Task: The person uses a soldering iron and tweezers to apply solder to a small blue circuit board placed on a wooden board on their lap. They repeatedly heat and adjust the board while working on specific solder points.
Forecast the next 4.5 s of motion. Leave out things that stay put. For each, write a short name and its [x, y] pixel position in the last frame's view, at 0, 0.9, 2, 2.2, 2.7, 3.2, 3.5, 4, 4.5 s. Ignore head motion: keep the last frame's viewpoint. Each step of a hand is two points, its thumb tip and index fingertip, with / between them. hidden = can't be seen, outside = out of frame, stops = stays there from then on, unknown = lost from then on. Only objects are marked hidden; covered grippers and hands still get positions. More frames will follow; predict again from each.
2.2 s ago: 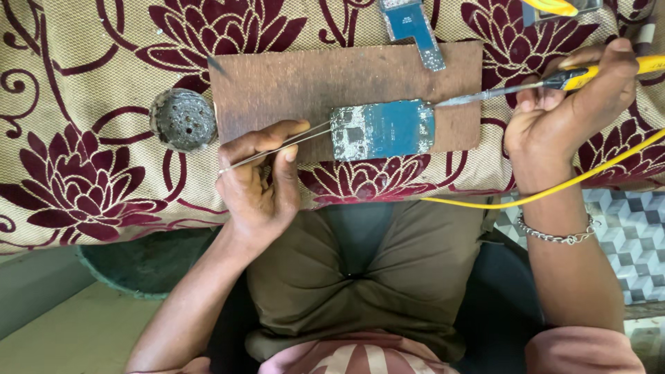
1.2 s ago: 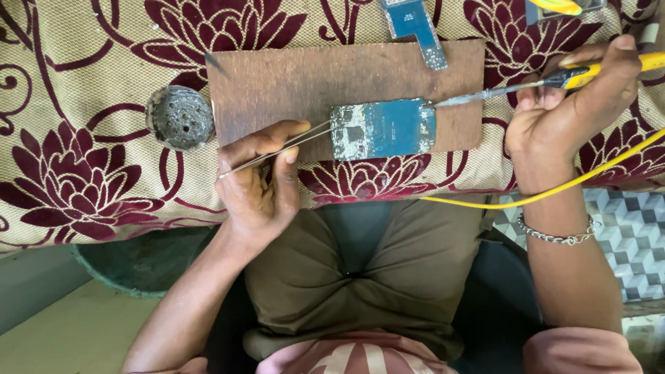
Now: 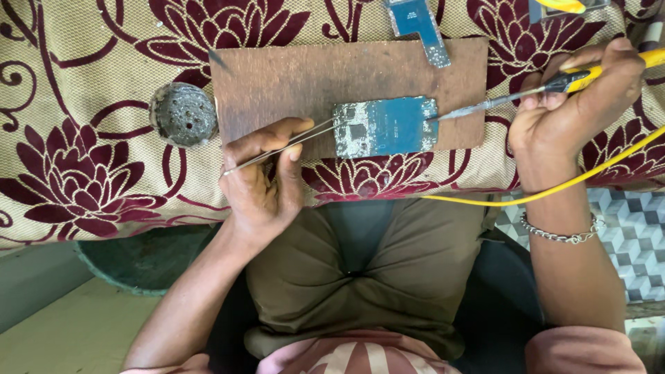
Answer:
yellow soldering iron: [578, 79] [581, 77] [580, 78] [579, 77] [581, 77] [580, 77] [581, 77] [584, 74] [593, 73]
right hand: [643, 34]/[594, 56] [646, 29]/[598, 48] [644, 31]/[596, 51] [641, 30]/[600, 50] [645, 28]/[585, 68] [645, 28]/[595, 53] [647, 27]/[595, 53] [656, 23]/[587, 65] [663, 24]/[598, 61]

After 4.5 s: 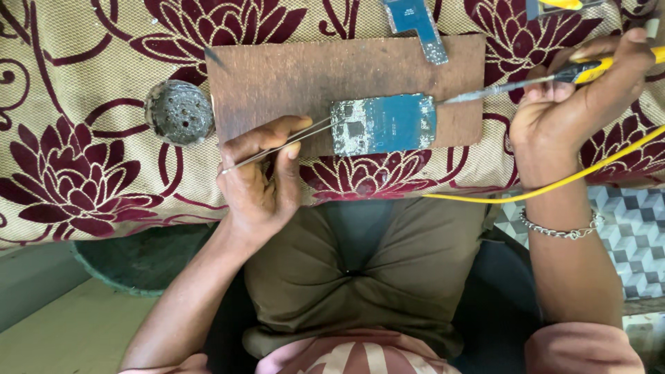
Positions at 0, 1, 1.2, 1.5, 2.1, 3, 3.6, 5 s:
right hand: [658, 21]/[594, 58] [664, 21]/[617, 37] [660, 27]/[620, 31] [650, 22]/[610, 41] [651, 23]/[600, 48] [655, 24]/[590, 59] stops

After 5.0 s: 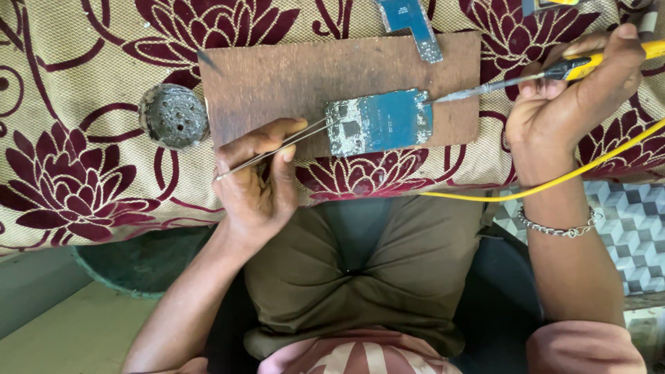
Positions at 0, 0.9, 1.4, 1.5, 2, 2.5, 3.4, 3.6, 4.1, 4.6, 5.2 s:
right hand: [650, 18]/[588, 55] [657, 21]/[591, 50] [656, 16]/[599, 44] [654, 20]/[609, 38] [652, 17]/[591, 50] [647, 20]/[587, 52] [649, 18]/[593, 50] [650, 19]/[591, 54] [654, 18]/[592, 50] [650, 17]/[585, 56] [652, 9]/[584, 50]

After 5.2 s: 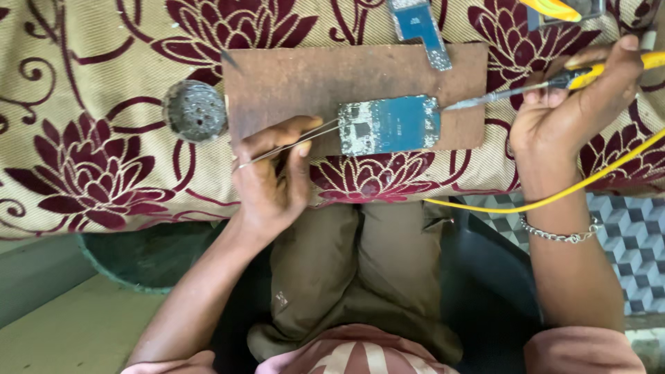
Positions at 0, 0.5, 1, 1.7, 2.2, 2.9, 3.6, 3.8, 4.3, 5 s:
yellow soldering iron: [584, 77] [578, 76] [574, 84] [574, 79] [575, 74] [577, 74] [575, 71] [569, 69] [528, 89] [512, 96]
metal tweezers: [290, 143] [294, 133] [296, 142] [300, 149] [301, 148] [293, 145] [288, 148] [292, 155] [308, 162] [311, 162]
rectangular blue circuit board: [389, 126] [389, 126] [389, 126] [389, 126] [389, 126] [389, 126] [393, 121] [397, 122] stops
left hand: [304, 138]/[283, 134] [310, 130]/[289, 123] [309, 135]/[287, 131] [316, 143]/[291, 142] [315, 142]/[293, 143] [301, 142]/[280, 144] [297, 144]/[272, 149] [304, 149]/[280, 157] [313, 150]/[297, 160] [308, 150]/[288, 164]
right hand: [652, 29]/[586, 66] [646, 26]/[592, 54] [632, 43]/[587, 63] [653, 40]/[585, 68] [653, 40]/[582, 69] [656, 40]/[583, 69] [655, 44]/[578, 69] [637, 51]/[568, 69] [592, 88]/[539, 83] [542, 95]/[518, 88]

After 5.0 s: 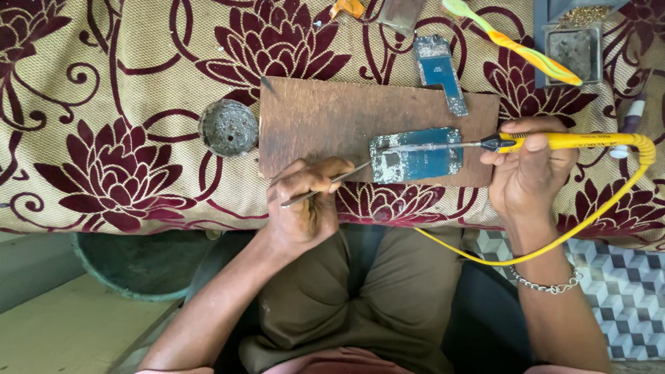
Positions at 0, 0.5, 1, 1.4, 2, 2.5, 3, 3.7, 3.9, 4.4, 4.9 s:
yellow soldering iron: [513, 141] [507, 140] [505, 136] [504, 140] [504, 140] [502, 139] [499, 140] [582, 132] [584, 127] [571, 125] [567, 125]
metal tweezers: [325, 184] [327, 180] [325, 177] [312, 170] [316, 164] [320, 165] [321, 163] [291, 177] [304, 180] [312, 174] [308, 171]
rectangular blue circuit board: [416, 155] [405, 121] [404, 122] [402, 127] [404, 127] [406, 132] [410, 136] [401, 141] stops
left hand: [323, 172]/[306, 184] [325, 169]/[320, 179] [328, 168]/[318, 174] [326, 171]/[304, 165] [330, 162]/[310, 158] [330, 161]/[312, 158] [333, 160]/[314, 158] [302, 176]/[270, 167] [317, 184]/[283, 174] [325, 175]/[295, 159] [320, 175]/[284, 154]
right hand: [541, 143]/[518, 134] [531, 134]/[513, 134] [527, 124]/[505, 132] [524, 123]/[507, 131] [524, 129]/[506, 134] [521, 128]/[505, 133] [528, 147]/[501, 134] [642, 123]/[577, 131] [645, 120]/[575, 130] [629, 110]/[565, 129] [621, 105]/[563, 128]

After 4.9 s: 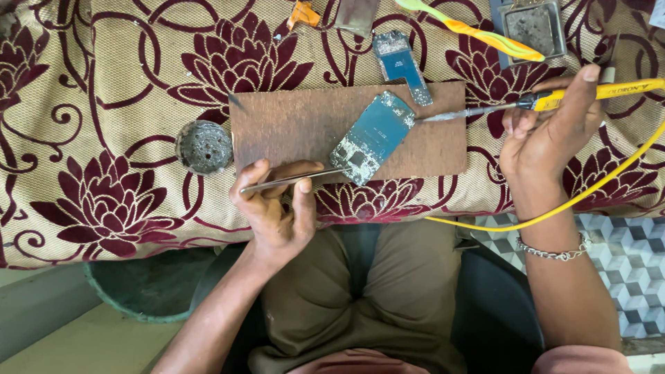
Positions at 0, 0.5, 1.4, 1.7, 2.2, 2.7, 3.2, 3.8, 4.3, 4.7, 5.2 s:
metal tweezers: [293, 179] [284, 178] [280, 177] [278, 175] [273, 181] [287, 185] [293, 191] [306, 186] stops
left hand: [306, 181]/[266, 165] [299, 179]/[257, 166] [293, 177]/[252, 161] [292, 176]/[250, 156] [286, 184]/[240, 165] [306, 186]/[262, 175] [313, 184]/[268, 178] [322, 180]/[287, 166] stops
right hand: [598, 74]/[545, 104] [589, 70]/[543, 100] [585, 73]/[540, 104] [586, 74]/[538, 106] [591, 77]/[541, 107] [584, 73]/[539, 104] [585, 76]/[540, 108] [587, 76]/[539, 109] [591, 81]/[541, 110] stops

